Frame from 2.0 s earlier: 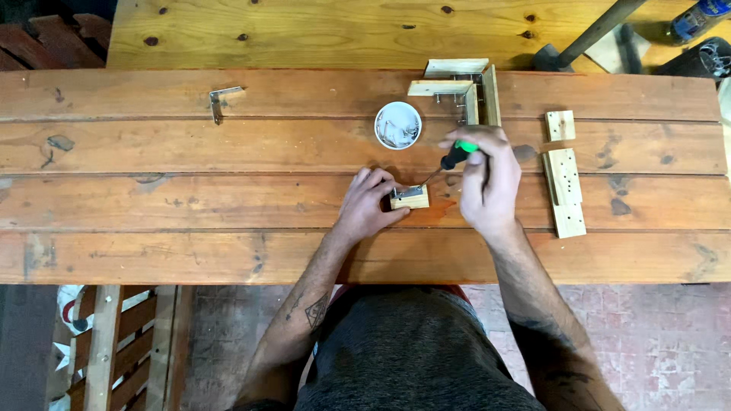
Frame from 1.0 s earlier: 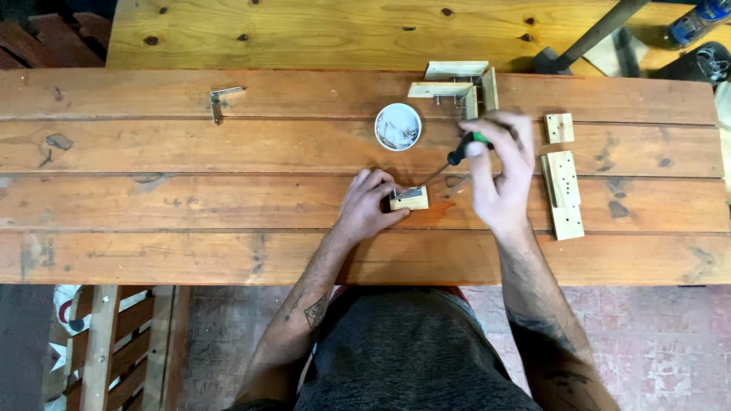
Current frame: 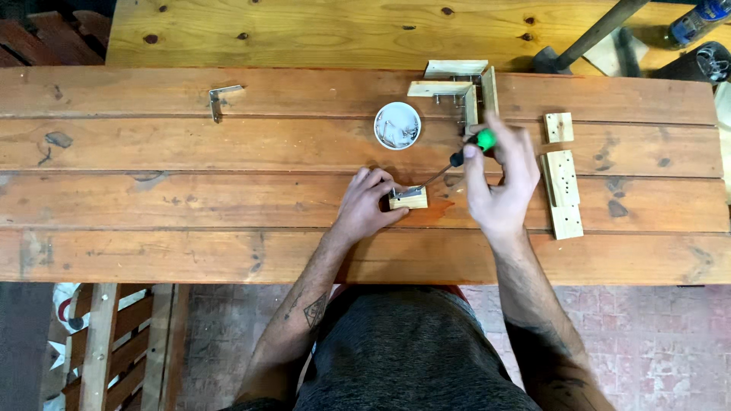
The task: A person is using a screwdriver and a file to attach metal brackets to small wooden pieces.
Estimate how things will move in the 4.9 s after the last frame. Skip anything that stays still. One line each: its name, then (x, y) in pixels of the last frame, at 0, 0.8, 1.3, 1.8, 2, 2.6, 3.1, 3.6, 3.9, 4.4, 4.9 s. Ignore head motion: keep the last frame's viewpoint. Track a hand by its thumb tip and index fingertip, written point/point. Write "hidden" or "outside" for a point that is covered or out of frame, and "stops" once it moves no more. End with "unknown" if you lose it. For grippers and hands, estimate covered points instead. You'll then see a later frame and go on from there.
green and black screwdriver: (459, 158) (451, 170) (458, 160) (473, 204) (467, 205) (448, 158) (432, 146) (442, 165) (429, 172) (406, 181) (409, 173)
right hand: (470, 147)/(476, 119) (450, 166)/(457, 144) (473, 146)/(482, 108) (416, 190)/(424, 186) (418, 192)/(422, 189) (403, 137)/(400, 133) (426, 152)/(414, 94) (430, 161)/(435, 145) (416, 171)/(419, 146) (390, 185)/(393, 169) (419, 171)/(404, 160)

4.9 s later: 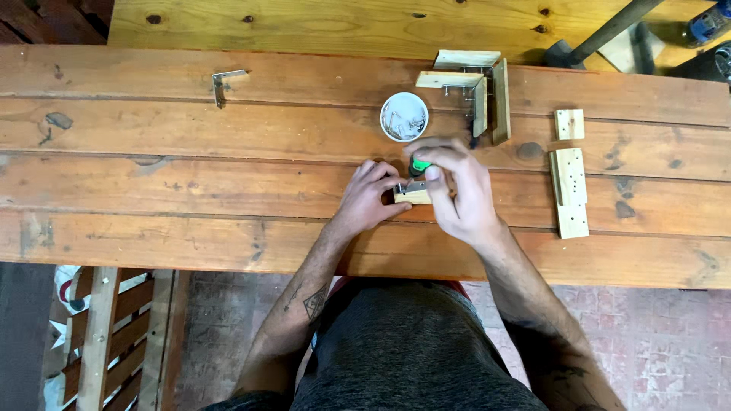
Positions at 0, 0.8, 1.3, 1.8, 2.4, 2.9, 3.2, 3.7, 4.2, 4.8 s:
green and black screwdriver: (418, 168) (422, 179) (420, 184) (428, 173) (418, 185) (456, 176) (470, 209) (462, 208) (462, 147) (483, 219)
left hand: (409, 207)/(406, 186) (408, 207)/(406, 186) (410, 208)/(406, 186) (409, 208)/(408, 186) (409, 208)/(407, 186) (409, 209)/(411, 184) (408, 210)/(404, 185) (404, 209)/(402, 187) (411, 209)/(411, 183) (392, 178)/(396, 174)
right hand: (428, 166)/(413, 154) (434, 174)/(416, 166) (421, 184)/(405, 173) (428, 172)/(416, 142) (414, 188)/(406, 169) (457, 174)/(434, 161) (413, 194)/(420, 192) (407, 194)/(417, 188) (416, 124)/(413, 119) (427, 201)/(426, 181)

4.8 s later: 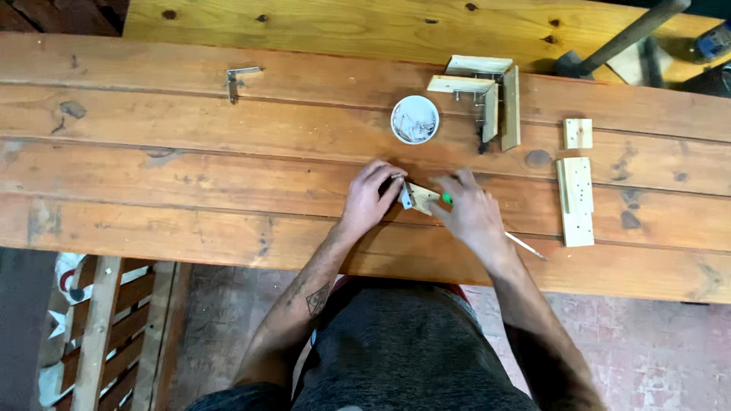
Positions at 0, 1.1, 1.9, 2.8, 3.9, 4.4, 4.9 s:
green and black screwdriver: (489, 224) (483, 235) (566, 265) (626, 244) (626, 241) (645, 192) (632, 166)
small wooden block with holes: (424, 200) (421, 202) (533, 200) (590, 192) (589, 190) (599, 132) (584, 115)
metal L-bracket: (404, 194) (238, 76) (242, 82) stops
left hand: (401, 180)/(405, 176) (227, 83)/(224, 69) (404, 192)/(408, 174) (403, 193)/(406, 179) stops
right hand: (434, 203)/(434, 184) (423, 221)/(433, 187) (521, 221)/(544, 210) (576, 195)/(601, 184) (569, 196)/(600, 194) (583, 143)/(616, 132) (568, 131)/(599, 121)

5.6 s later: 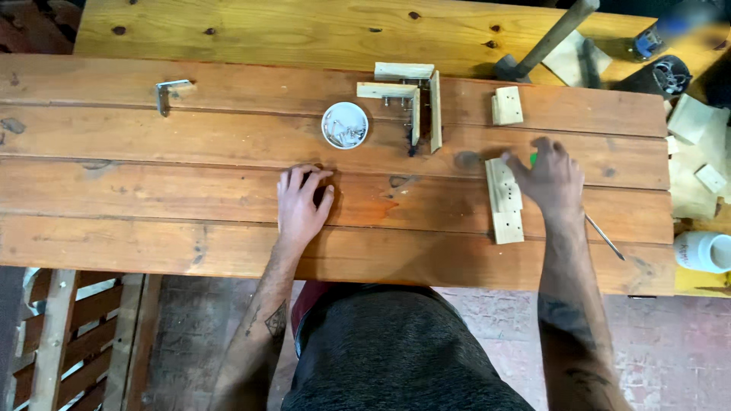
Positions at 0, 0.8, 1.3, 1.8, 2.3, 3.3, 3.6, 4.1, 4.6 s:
green and black screwdriver: (572, 202) (531, 101) (560, 208) (578, 109) (527, 85) (427, 142) (432, 175) (454, 196) (491, 189)
small wooden block with holes: (509, 104) (465, 99) stops
small square wooden block: (500, 111) (461, 111) stops
stack of long drilled wooden slats: (505, 201) (505, 201) (508, 199) (526, 108) (533, 113) stops
L-shaped wooden assembly with metal bracket: (402, 97) (402, 97) (402, 97) (402, 97) (402, 97) (390, 161) (387, 174) (385, 197) (382, 204)
left hand: (330, 188)/(332, 177) (329, 188)/(330, 177) (329, 185)/(331, 175) (328, 186)/(330, 176) (327, 186)/(329, 175) (372, 204)/(358, 184) (400, 209)/(364, 182) (376, 222)/(355, 196) (359, 226)/(356, 193)
right hand: (508, 159)/(532, 148) (461, 123)/(469, 88) (490, 190)/(520, 175) (515, 123)/(519, 94) (453, 93)/(462, 82) (381, 168)/(397, 140) (386, 177)/(409, 105) (414, 202)/(423, 169) (448, 180)/(446, 190)

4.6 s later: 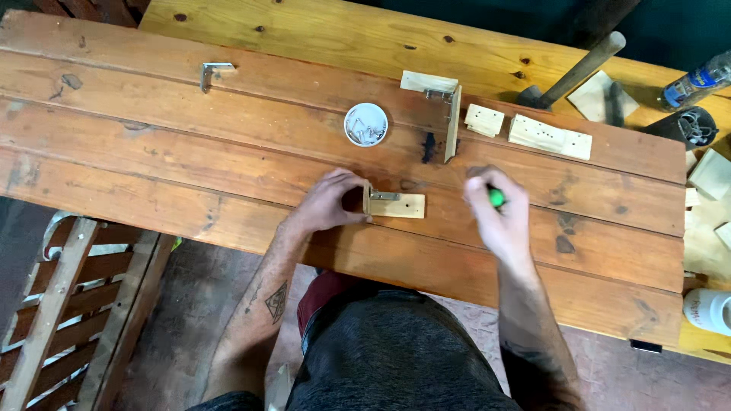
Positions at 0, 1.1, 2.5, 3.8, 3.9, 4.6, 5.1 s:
green and black screwdriver: (495, 196) (433, 170) (409, 177) (403, 191) (408, 184) (431, 165) (449, 209)
left hand: (365, 221)/(367, 189) (382, 219)/(379, 191) stops
right hand: (454, 183)/(452, 193) (470, 135)/(443, 164) (408, 183)/(416, 168) (399, 192)/(391, 176) (398, 186)/(396, 173) (433, 172)/(417, 149) (400, 202)/(405, 197)

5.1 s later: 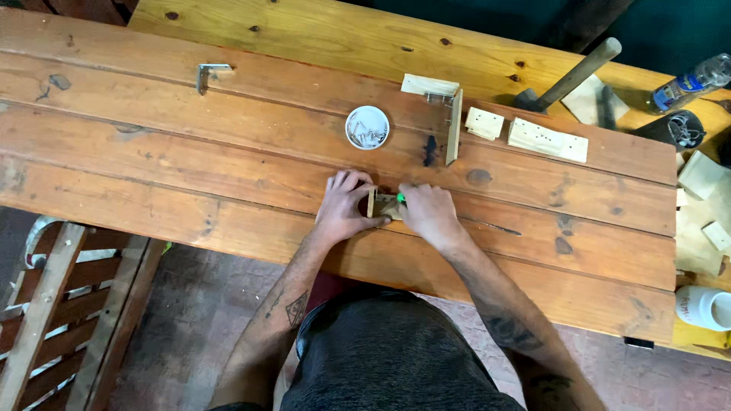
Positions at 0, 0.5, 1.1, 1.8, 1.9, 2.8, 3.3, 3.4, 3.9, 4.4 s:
green and black screwdriver: (450, 212) (425, 153) (396, 127) (406, 171) (407, 172) (392, 200) (403, 189) (404, 188) (396, 194) (385, 201)
right hand: (402, 205)/(406, 200) (380, 145)/(381, 139) (391, 140)/(384, 104) (392, 181)/(396, 155) (392, 182)/(395, 155) (390, 206)/(380, 190) (401, 191)/(401, 180) (406, 190)/(404, 178) (389, 195)/(393, 190) (394, 210)/(381, 212)

